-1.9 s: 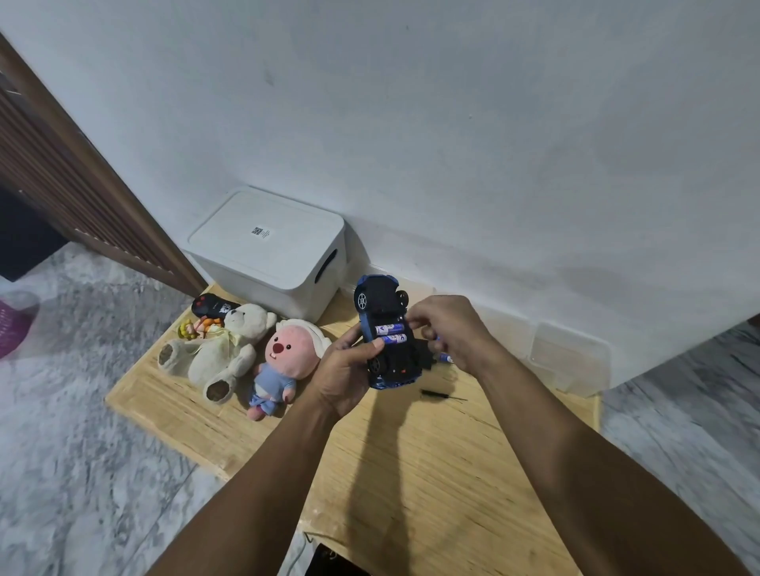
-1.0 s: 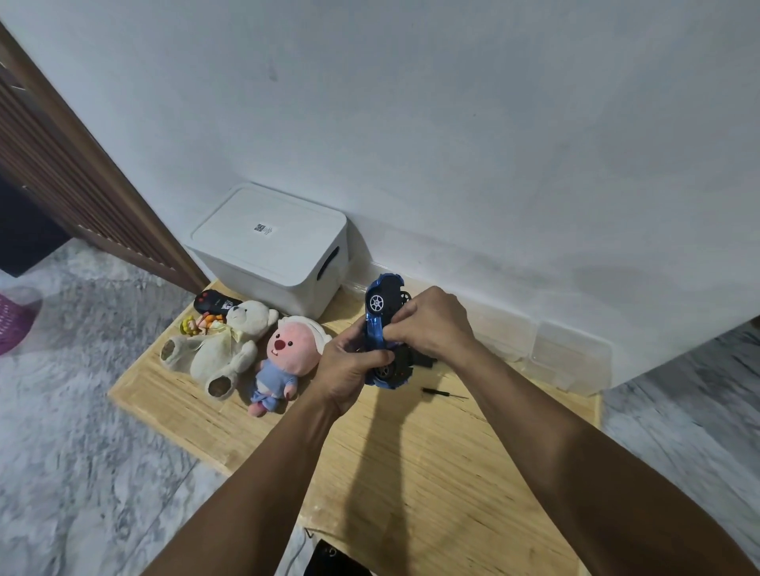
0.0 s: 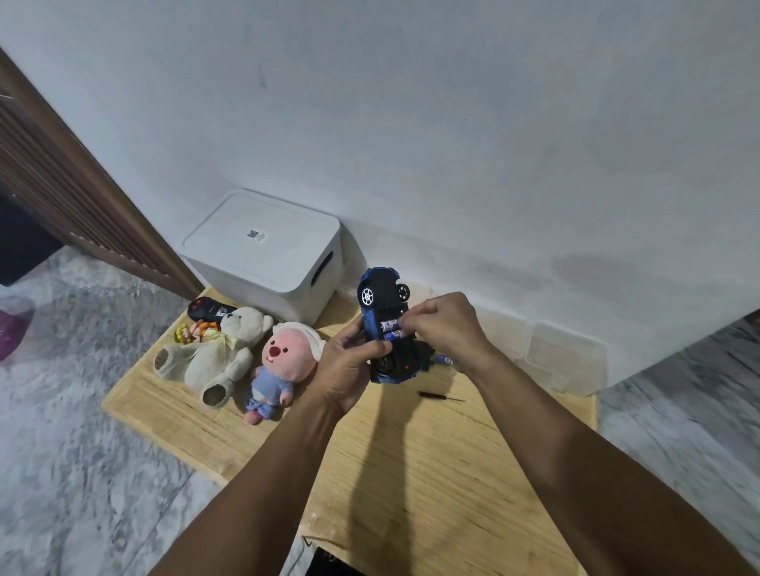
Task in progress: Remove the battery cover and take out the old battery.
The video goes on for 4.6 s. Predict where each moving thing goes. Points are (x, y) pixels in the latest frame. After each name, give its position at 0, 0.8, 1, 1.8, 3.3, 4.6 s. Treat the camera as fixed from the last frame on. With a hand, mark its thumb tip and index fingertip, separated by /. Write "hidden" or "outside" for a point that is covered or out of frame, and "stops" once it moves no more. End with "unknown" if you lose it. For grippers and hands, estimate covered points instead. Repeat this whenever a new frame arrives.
blue toy car: (386, 325) (381, 330) (381, 330) (379, 325) (381, 332) (377, 346)
blue and white AA battery: (389, 324) (387, 326) (387, 327) hidden hidden (444, 342)
blue and white AA battery: (393, 335) (393, 335) (393, 335) (393, 335) (389, 337) (429, 327)
left hand: (392, 351)/(394, 316) (390, 355)/(393, 322) (391, 351)/(393, 321) (374, 326)/(384, 315) (373, 323)/(351, 285) (368, 339)/(355, 297)
right hand: (399, 325)/(399, 324) (391, 325)/(381, 320) (388, 333)/(379, 323) (412, 329)/(404, 329) (409, 337)/(405, 338) (427, 316)/(423, 321)

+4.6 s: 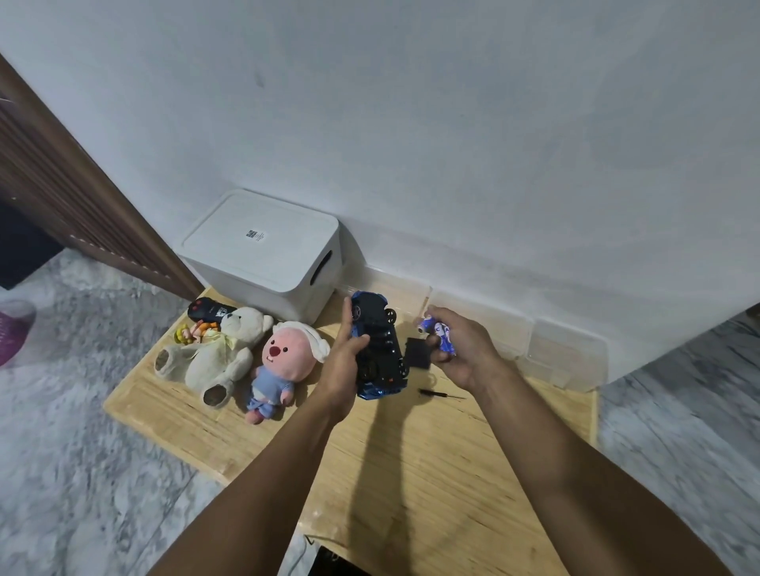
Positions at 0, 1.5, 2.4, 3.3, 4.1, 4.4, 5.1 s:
blue toy car: (376, 344) (375, 364) stops
blue and white AA battery: (443, 340) hidden hidden (428, 375) (437, 377) (436, 375) (429, 375)
blue and white AA battery: (427, 324) (438, 344) (425, 349) hidden (437, 356) (434, 355) (423, 356)
left hand: (367, 337)/(354, 296) (367, 361)/(367, 316) (367, 360)/(365, 318) (367, 363)/(363, 321) (366, 363)/(364, 321) (366, 364)/(361, 323) (365, 362)/(355, 324)
right hand: (426, 313)/(422, 319) (415, 345)/(416, 352) (398, 354)/(404, 360) (415, 362)/(410, 359) (431, 364)/(426, 353) (431, 361)/(421, 354) (421, 362)/(413, 352)

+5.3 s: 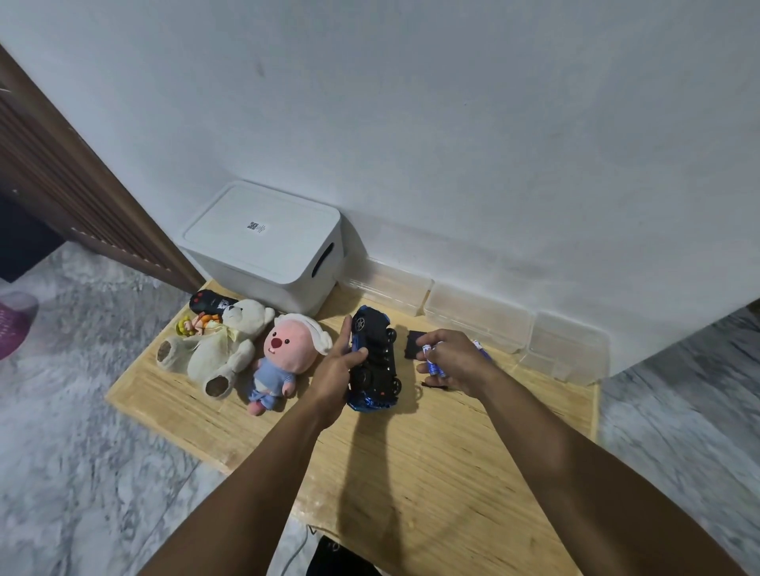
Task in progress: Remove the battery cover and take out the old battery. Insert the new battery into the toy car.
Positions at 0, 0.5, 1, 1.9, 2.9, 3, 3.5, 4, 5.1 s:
blue toy car: (373, 359) (371, 361) (374, 362) (376, 362) (362, 366) (356, 371) stops
blue and white AA battery: (433, 368) (437, 372) (438, 374) (472, 383) hidden hidden hidden hidden (550, 353)
small clear plastic box with lid: (566, 348) (566, 348) (566, 348) (566, 348) (566, 348) (566, 348) (566, 348) (572, 347) (581, 340)
left hand: (365, 354)/(355, 316) (366, 356)/(355, 318) (365, 356)/(357, 321) (372, 353)/(380, 320) (360, 407)/(365, 363) (382, 390)/(388, 348) (508, 401)/(521, 371) (521, 412)/(540, 351) (553, 342)/(551, 304)
right hand: (430, 355)/(418, 346) (431, 359)/(420, 348) (429, 362)/(422, 354) (461, 370)/(457, 363) (455, 391)/(448, 378) (466, 389)/(459, 379) (573, 363)/(568, 381) (579, 354)/(576, 366) (545, 352)/(539, 344)

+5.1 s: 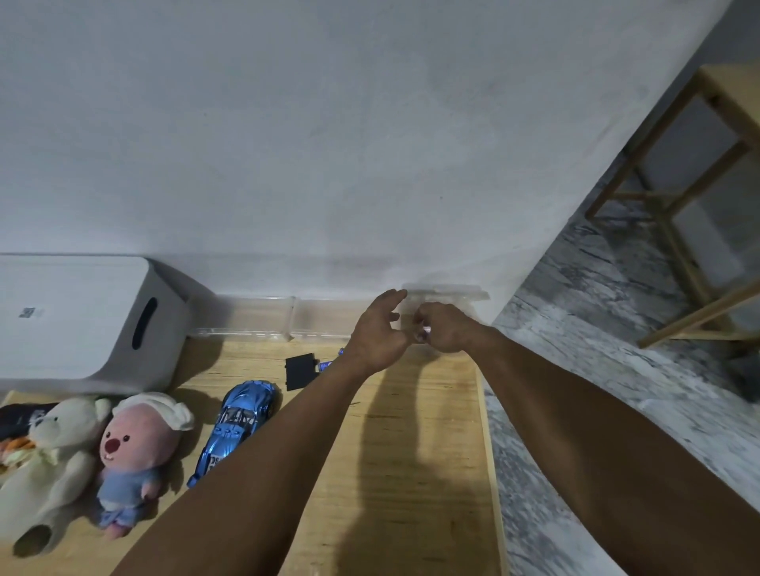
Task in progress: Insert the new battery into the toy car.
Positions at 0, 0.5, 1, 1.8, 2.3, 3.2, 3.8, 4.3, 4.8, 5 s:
blue toy car: (235, 428) (235, 428) (235, 428) (235, 428) (235, 428) (235, 428) (242, 417) (238, 414) (234, 390) (231, 396)
blue and white AA battery: (362, 354) (362, 354) (362, 354) (362, 354) (362, 354) hidden hidden (358, 355) (288, 352) (258, 360)
small clear plastic box with lid: (445, 311) (440, 324) (438, 326) (439, 323) (438, 323) (437, 320) (431, 328) stops
left hand: (413, 330)/(405, 290) (404, 342)/(407, 319) (412, 357)/(402, 300) (404, 391)/(411, 326) (406, 391)/(410, 324) (388, 373)/(403, 328) (259, 422)/(232, 391) (251, 428)/(221, 396) (217, 393)/(246, 378) (212, 385)/(250, 374)
right hand: (419, 334)/(413, 326) (467, 325)/(459, 324) (478, 309)/(472, 303) (448, 351)/(456, 317) (444, 347)/(455, 317) (440, 365)/(443, 335) (370, 359)/(358, 352) (369, 361)/(359, 354) (288, 361)/(282, 340) (258, 362)/(262, 353)

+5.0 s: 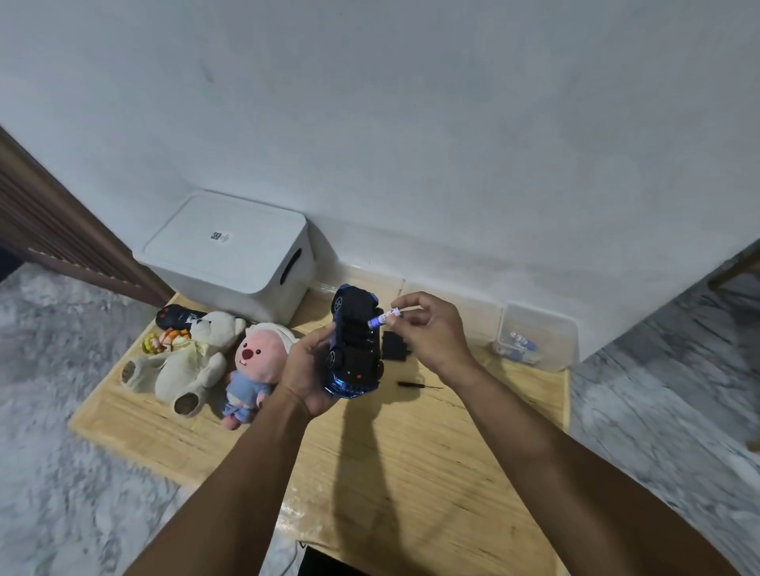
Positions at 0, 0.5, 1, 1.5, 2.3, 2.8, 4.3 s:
blue toy car: (354, 341) (356, 337) (362, 335) (366, 339) (357, 350) (364, 351) (372, 349)
blue and white AA battery: (384, 317) (374, 316) (366, 319) (370, 323) (361, 334) stops
left hand: (345, 326)/(371, 328) (344, 319)/(377, 324) (349, 319)/(378, 318) (355, 323)/(381, 319) (358, 339)/(373, 338) (355, 343)/(373, 344) (354, 337)/(376, 333)
right hand: (385, 318)/(392, 311) (378, 313)/(384, 301) (373, 315)/(381, 318) (385, 320)/(384, 314) (455, 347)/(446, 340) (450, 347)/(452, 339) (360, 348)/(391, 321)

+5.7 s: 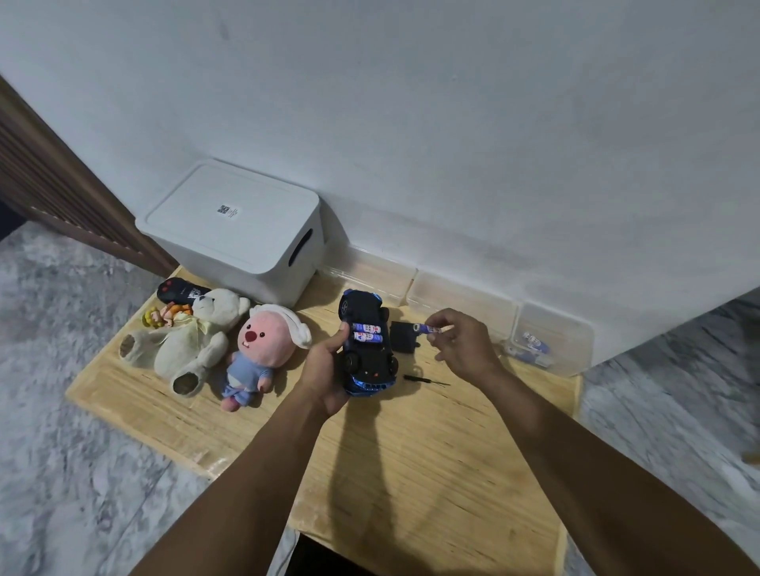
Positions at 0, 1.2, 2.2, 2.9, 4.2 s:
blue toy car: (366, 343) (372, 338) (375, 350) (380, 352) (347, 348)
blue and white AA battery: (427, 329) (376, 345) (381, 361) (372, 365) (372, 365)
left hand: (352, 326)/(378, 327) (355, 322)/(385, 323) (368, 347)/(382, 344) (373, 334)/(387, 341) (336, 331)/(355, 339)
right hand: (431, 336)/(426, 328) (389, 344)/(386, 333) (389, 358)/(400, 345) (384, 338)/(394, 340) (424, 375)/(412, 373)

